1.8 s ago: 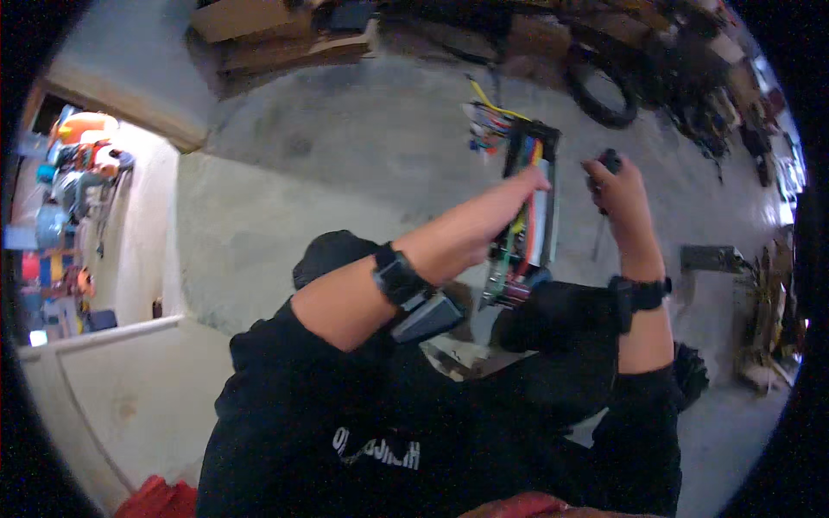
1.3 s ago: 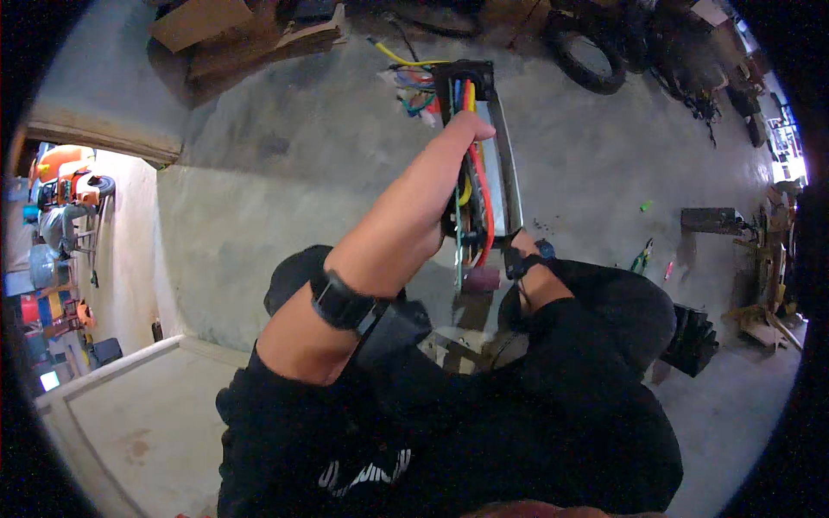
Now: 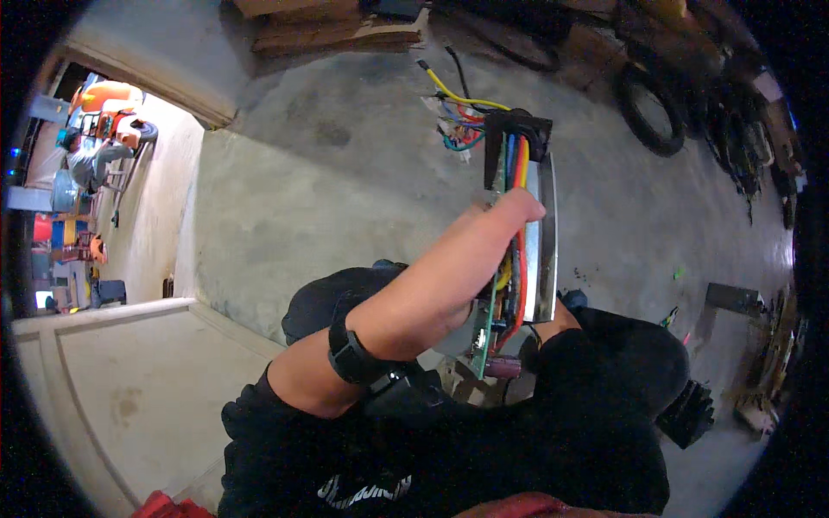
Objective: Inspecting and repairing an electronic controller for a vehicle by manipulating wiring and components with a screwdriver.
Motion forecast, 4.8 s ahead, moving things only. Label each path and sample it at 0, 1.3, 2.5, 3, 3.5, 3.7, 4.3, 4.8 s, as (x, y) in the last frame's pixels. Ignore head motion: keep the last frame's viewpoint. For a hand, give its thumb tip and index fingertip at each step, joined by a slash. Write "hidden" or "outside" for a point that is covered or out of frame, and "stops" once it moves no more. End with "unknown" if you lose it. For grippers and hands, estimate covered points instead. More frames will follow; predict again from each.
open electronic controller with colored wires: (518, 240) (541, 247) (568, 251) (575, 257) (583, 263) (575, 261) (564, 266) (577, 265)
screwdriver with dark green handle: hidden (633, 216) (614, 214) (622, 219) (630, 229) (632, 226) (666, 215) (710, 213)
left hand: (544, 204)/(543, 243) (574, 227)/(568, 245) (588, 253)/(552, 204) (596, 254)/(557, 206) (611, 257)/(571, 201) (594, 238)/(569, 215) (599, 226)/(593, 246) (597, 224)/(591, 255)
right hand: (521, 267)/(527, 269) (620, 179)/(615, 195) (596, 213)/(618, 202) (602, 215)/(624, 207) (608, 217)/(627, 203) (606, 212)/(620, 196) (662, 203)/(683, 183) (723, 216)/(753, 196)

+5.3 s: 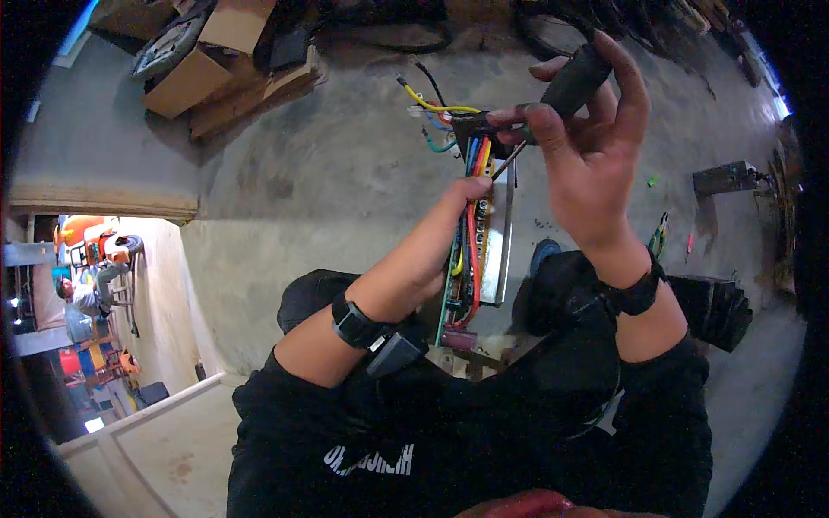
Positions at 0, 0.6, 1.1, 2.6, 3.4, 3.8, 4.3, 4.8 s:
open electronic controller with colored wires: (479, 231) (488, 233) (503, 239) (498, 240) (490, 246) stops
screwdriver with dark green handle: (551, 107) (544, 115) (550, 127) (557, 134) (533, 134) (531, 136) (534, 144) (525, 149)
left hand: (481, 176)/(503, 201) (487, 183)/(508, 199) (519, 192)/(530, 217) (522, 192)/(529, 217) (502, 185)/(528, 217) (498, 184)/(524, 215) (496, 175)/(524, 209) (496, 185)/(519, 212)
right hand: (534, 111)/(593, 40) (523, 123)/(573, 41) (566, 103)/(568, 57) (600, 109)/(582, 59) (567, 103)/(544, 56) (567, 89)/(547, 50) (583, 94)/(559, 42) (559, 128)/(537, 79)

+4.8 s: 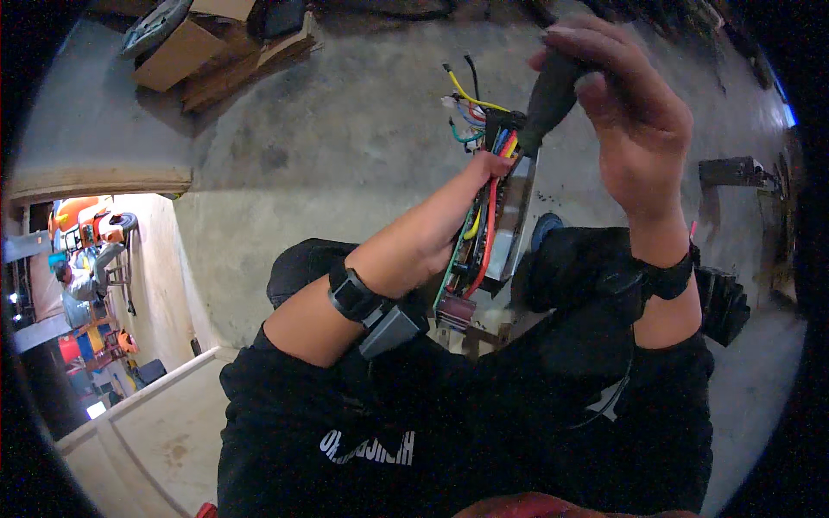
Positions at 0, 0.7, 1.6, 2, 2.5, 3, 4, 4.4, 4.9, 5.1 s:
screwdriver with dark green handle: (544, 110) (543, 117) (544, 113) (547, 90) (550, 102) (551, 102) (555, 116) (555, 107) stops
left hand: (505, 151)/(529, 182) (506, 154)/(530, 185) (502, 158)/(524, 184) (504, 154)/(522, 185) (518, 170)/(526, 197) (521, 177)/(530, 202) (520, 185)/(524, 202) stops
right hand: (583, 90)/(559, 36) (580, 88)/(556, 32) (574, 94)/(553, 40) (574, 40)/(570, 1) (575, 54)/(569, 7) (570, 59)/(562, 8) (598, 76)/(568, 30) (592, 73)/(558, 30) (583, 71)/(568, 20) (582, 73)/(565, 20)

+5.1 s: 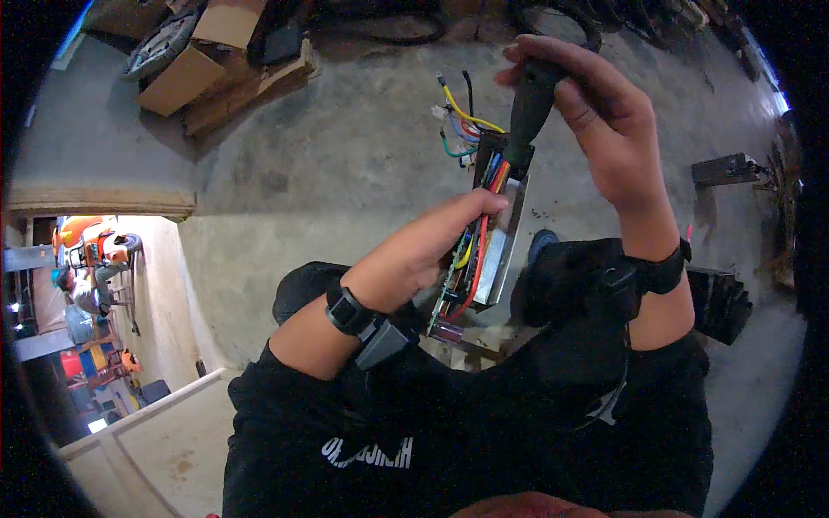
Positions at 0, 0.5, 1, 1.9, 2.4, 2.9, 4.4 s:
open electronic controller with colored wires: (484, 237) (486, 237) (482, 234) (481, 235) (478, 224) (479, 224) (475, 213)
screwdriver with dark green handle: (526, 123) (533, 132) (526, 121) (546, 107) (516, 160) (502, 168) (513, 165)
left hand: (501, 200)/(507, 219) (503, 200)/(509, 219) (498, 196)/(507, 215) (499, 192)/(507, 218) (487, 165)/(504, 199) (487, 174)/(501, 199) (482, 164)/(500, 184)
right hand: (548, 93)/(531, 45) (554, 96)/(533, 49) (542, 92)/(532, 42) (579, 66)/(575, 20) (506, 183)/(512, 160) (506, 188)/(502, 161) (498, 184)/(500, 156)

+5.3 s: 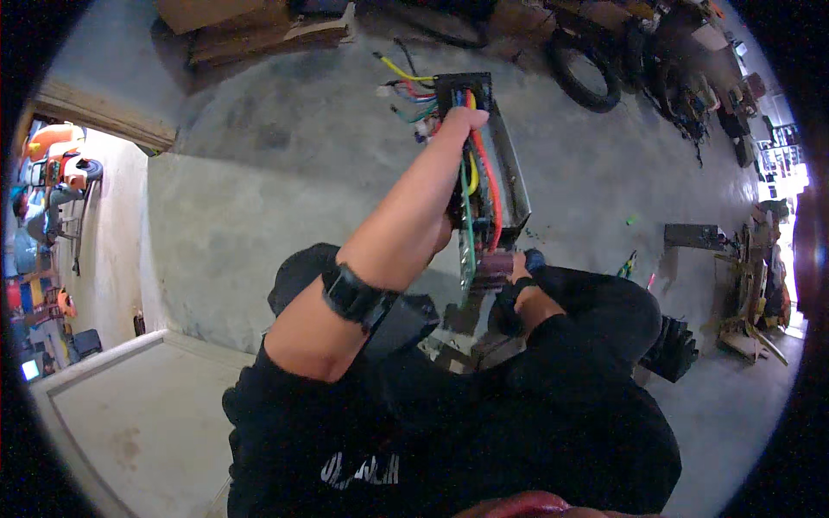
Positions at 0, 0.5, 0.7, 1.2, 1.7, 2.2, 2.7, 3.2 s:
open electronic controller with colored wires: (483, 179) (461, 183) (459, 173) (454, 150) (462, 264) (489, 282) (522, 294) (469, 270)
screwdriver with dark green handle: hidden hidden hidden (544, 147) (511, 247) (534, 267) (547, 279) (491, 251)
left hand: (483, 113)/(494, 141) (446, 112)/(469, 154) (448, 112)/(476, 149) (474, 116)/(434, 95) (478, 242)/(418, 197) (509, 275)/(461, 232) (540, 291)/(493, 239) (497, 276)/(445, 232)
right hand: (498, 254)/(501, 249) (491, 259)/(496, 256) (490, 248)/(495, 246) (546, 111)/(544, 113) (500, 255)/(500, 216) (494, 274)/(497, 256) (530, 286)/(551, 281) (478, 260)/(498, 253)

